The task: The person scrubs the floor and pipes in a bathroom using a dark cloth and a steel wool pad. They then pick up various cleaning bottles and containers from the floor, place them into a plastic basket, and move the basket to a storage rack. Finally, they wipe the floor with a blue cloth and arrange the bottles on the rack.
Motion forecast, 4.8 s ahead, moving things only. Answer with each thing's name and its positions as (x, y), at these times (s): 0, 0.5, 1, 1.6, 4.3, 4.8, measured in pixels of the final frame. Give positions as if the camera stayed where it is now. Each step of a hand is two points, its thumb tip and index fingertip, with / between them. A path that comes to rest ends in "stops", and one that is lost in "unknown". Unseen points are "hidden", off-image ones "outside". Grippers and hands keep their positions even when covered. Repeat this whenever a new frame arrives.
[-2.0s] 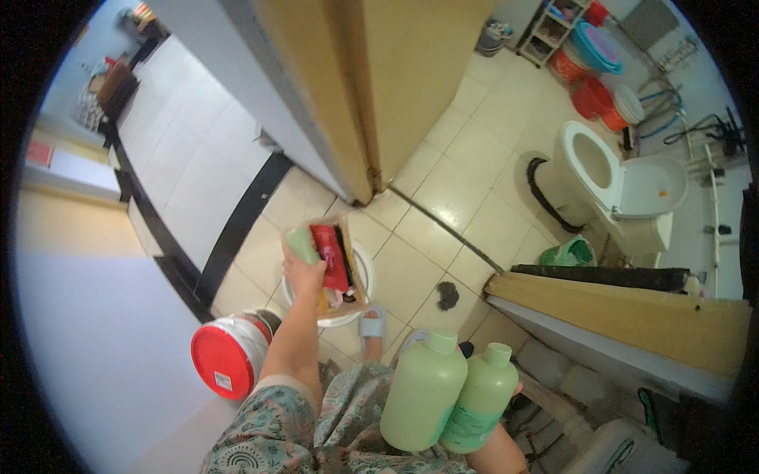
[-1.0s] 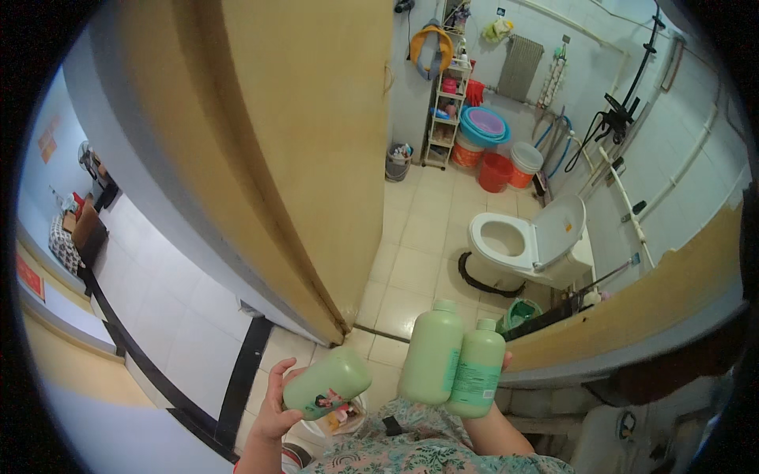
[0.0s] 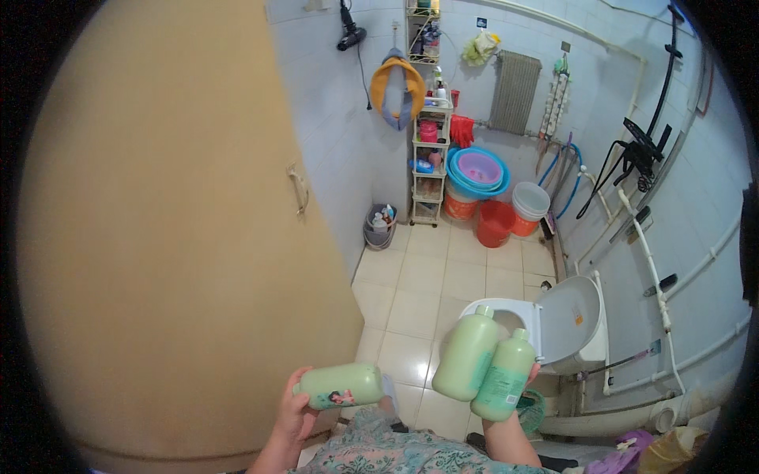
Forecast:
green bottle with cartoon label: (339, 385) (385, 257) (425, 185) (423, 133) hidden (440, 119)
large pale green bottle: (466, 354) (482, 263) (508, 200) (494, 147) hidden hidden
green bottle with teal label: (504, 377) (508, 290) (530, 221) (508, 159) hidden hidden
white tiered storage rack: (429, 160) (429, 160) (429, 160) (429, 160) (429, 160) (407, 151)
left hand: (306, 393)/(307, 368) (360, 262)/(358, 248) (406, 193)/(400, 183) (416, 147)/(411, 137) (425, 120)/(415, 130) (416, 103)/(411, 111)
right hand: (541, 363)/(506, 339) (540, 287)/(513, 262) (556, 222)/(534, 202) (528, 155)/(512, 146) unknown

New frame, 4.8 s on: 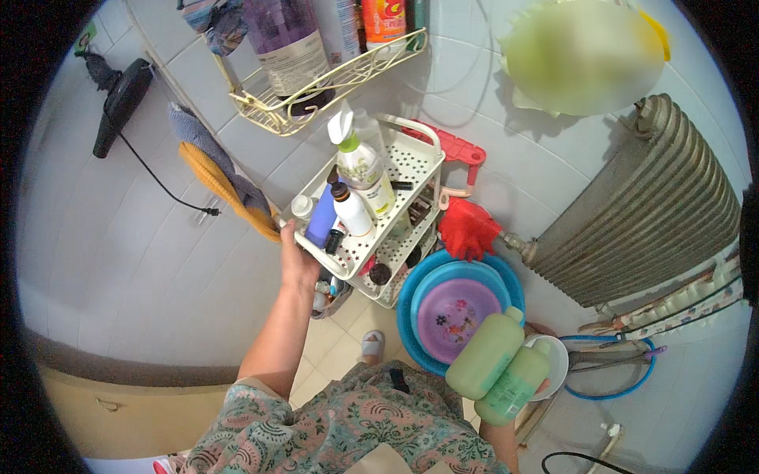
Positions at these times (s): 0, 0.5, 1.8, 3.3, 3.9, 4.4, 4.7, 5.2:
large pale green bottle: hidden hidden (421, 316) (385, 242) (392, 241) stops
green bottle with teal label: hidden hidden (467, 352) (457, 300) (409, 219) stops
white tiered storage rack: (379, 213) (373, 212) (367, 217) stops
left hand: (291, 218)/(305, 216) (286, 213)/(302, 210) (431, 310)/(415, 290) (385, 246)/(370, 244) (391, 297)/(388, 266) (393, 294)/(391, 266) (397, 292)/(398, 266) (394, 305)/(399, 291)

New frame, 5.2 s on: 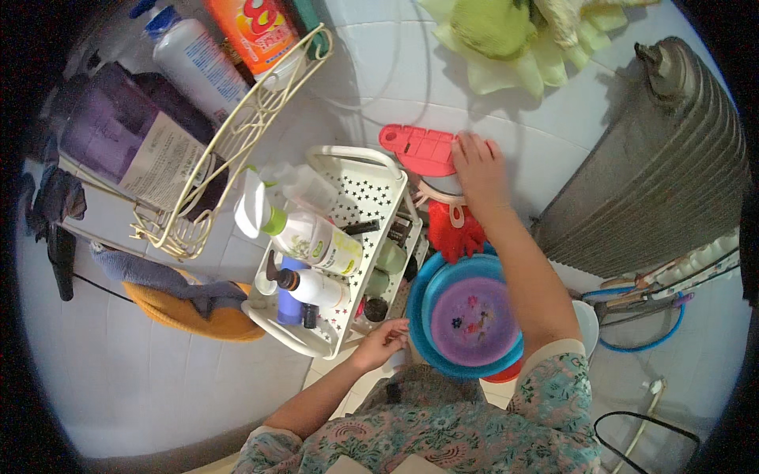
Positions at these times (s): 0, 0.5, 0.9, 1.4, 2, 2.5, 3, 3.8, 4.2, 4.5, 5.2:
red plastic holder with pink eared handle: (432, 156) (473, 179) (484, 181) (441, 153) (468, 165) (460, 224) (459, 199) (420, 185) (419, 188) (423, 191) (426, 200)
left hand: (402, 339)/(404, 321) (371, 334)/(339, 318) (370, 326)/(335, 315) (372, 324)/(355, 319) (377, 328)/(371, 322) (377, 326)/(370, 319) (375, 329)/(368, 323) (379, 331)/(363, 324) (380, 329)/(384, 330) (383, 334)/(372, 323) (340, 362)/(318, 336)
right hand: (462, 165)/(458, 142) (508, 191)/(503, 161) (514, 197)/(514, 164) (472, 158)/(466, 132) (514, 181)/(513, 156) (490, 214)/(486, 214) (488, 208)/(484, 210) (437, 208)/(452, 194) (432, 201)/(442, 189) (436, 210)/(449, 191) (473, 334)/(470, 325)

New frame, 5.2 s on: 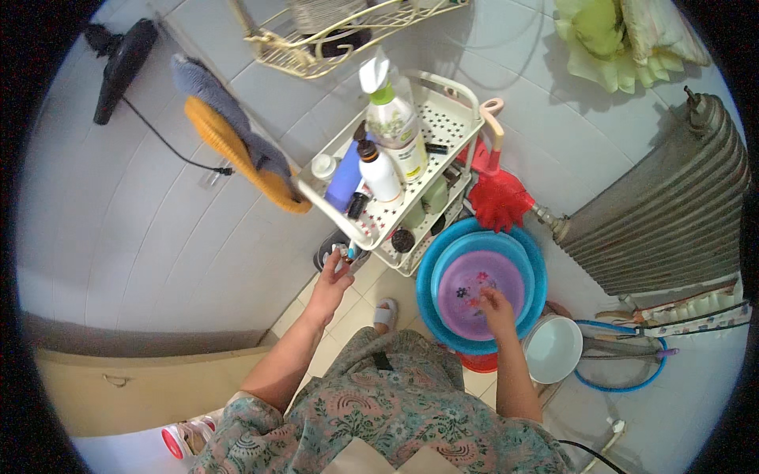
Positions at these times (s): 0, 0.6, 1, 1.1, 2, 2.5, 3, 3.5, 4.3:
white tiered storage rack: (401, 184) (402, 188) (392, 196) (390, 194) (375, 198) (366, 200) (360, 205) (365, 220) (370, 274)
yellow and grey fabric seat covers: (241, 140) (241, 140) (225, 132) (234, 122) (248, 117) stops
left hand: (350, 279)/(337, 247) (309, 267)/(316, 242) (299, 210)/(290, 176) (291, 197)/(284, 166) (330, 213)/(340, 189) (329, 205)/(345, 195) (327, 205)/(344, 192) (329, 200)/(346, 186) (346, 388)/(379, 388)
right hand: (480, 298)/(479, 289) (358, 238)/(356, 197) (372, 235)/(365, 198) (371, 236)/(365, 199) (396, 331)/(414, 303) (355, 361)/(376, 353) (343, 393)/(363, 391) (349, 415)/(371, 415) (383, 428)/(399, 406)

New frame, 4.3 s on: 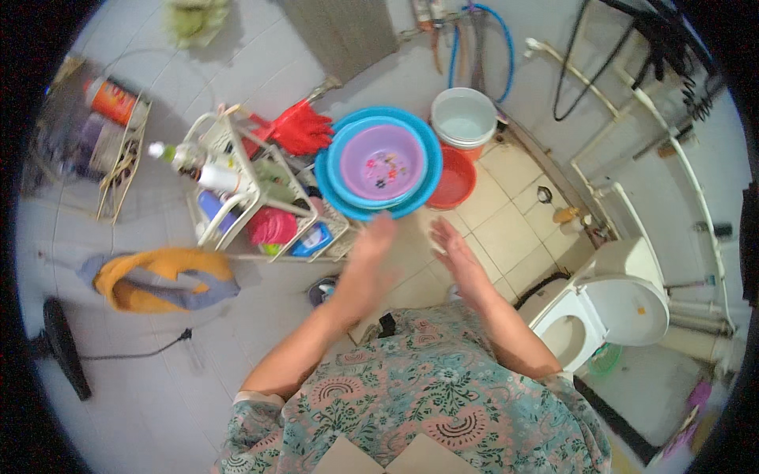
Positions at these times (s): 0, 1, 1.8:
left hand: (391, 265)/(387, 221) (469, 257)/(477, 257) (516, 327)/(518, 326)
right hand: (451, 237)/(436, 224) (538, 372)/(538, 354) (545, 439)/(550, 427)

